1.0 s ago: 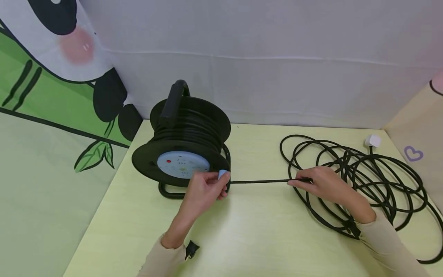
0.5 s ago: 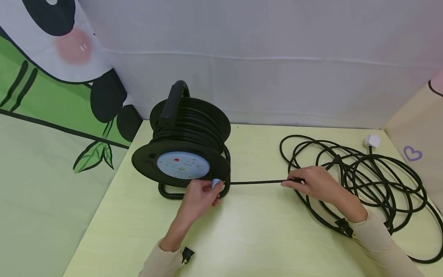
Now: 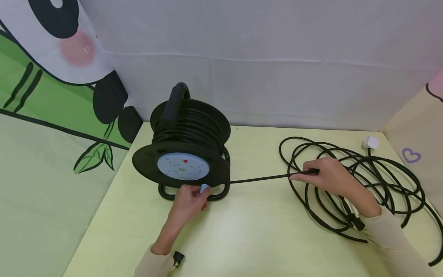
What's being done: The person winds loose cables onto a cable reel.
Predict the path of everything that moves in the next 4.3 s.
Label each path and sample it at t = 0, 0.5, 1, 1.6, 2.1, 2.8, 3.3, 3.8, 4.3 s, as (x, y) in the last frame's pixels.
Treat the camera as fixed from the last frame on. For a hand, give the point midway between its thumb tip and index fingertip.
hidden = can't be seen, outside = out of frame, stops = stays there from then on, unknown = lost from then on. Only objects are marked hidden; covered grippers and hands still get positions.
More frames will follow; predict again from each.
left hand: (202, 195) (200, 196) (200, 196) (184, 193) (164, 187) (140, 170) (145, 160) (165, 154) (194, 160)
right hand: (294, 180) (345, 171) (386, 174) (351, 167) (337, 170) (328, 169) (316, 169) (302, 168) (288, 170)

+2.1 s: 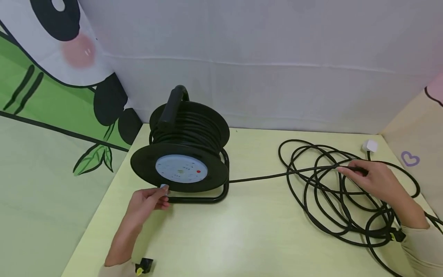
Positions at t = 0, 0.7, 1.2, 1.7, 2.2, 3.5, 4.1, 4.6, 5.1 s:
left hand: (163, 189) (139, 171) (144, 161) (164, 156) (192, 161) (218, 191) (194, 198) (179, 196) (169, 191)
right hand: (336, 172) (327, 172) (315, 171) (301, 171) (287, 172) (366, 160) (342, 175) (330, 183) (317, 185)

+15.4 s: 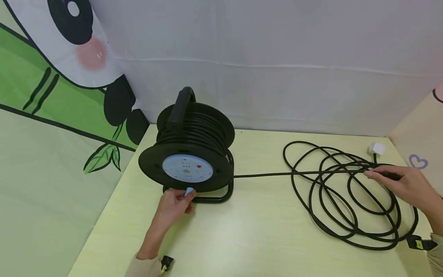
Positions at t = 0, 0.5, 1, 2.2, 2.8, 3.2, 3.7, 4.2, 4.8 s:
left hand: (189, 196) (171, 190) (154, 181) (164, 156) (196, 161) (214, 171) (228, 180) (228, 186) (219, 191)
right hand: (362, 174) (351, 173) (342, 173) (330, 175) (320, 178) (316, 175) (350, 165) (376, 165) (383, 166)

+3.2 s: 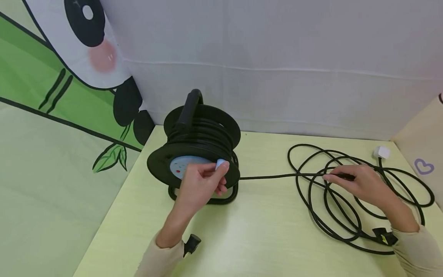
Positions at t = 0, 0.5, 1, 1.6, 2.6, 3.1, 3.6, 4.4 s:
left hand: (221, 173) (234, 181) (233, 187) (224, 192) (207, 195) (196, 194) (182, 189) (160, 177)
right hand: (322, 178) (356, 168) (382, 169) (388, 170) unknown

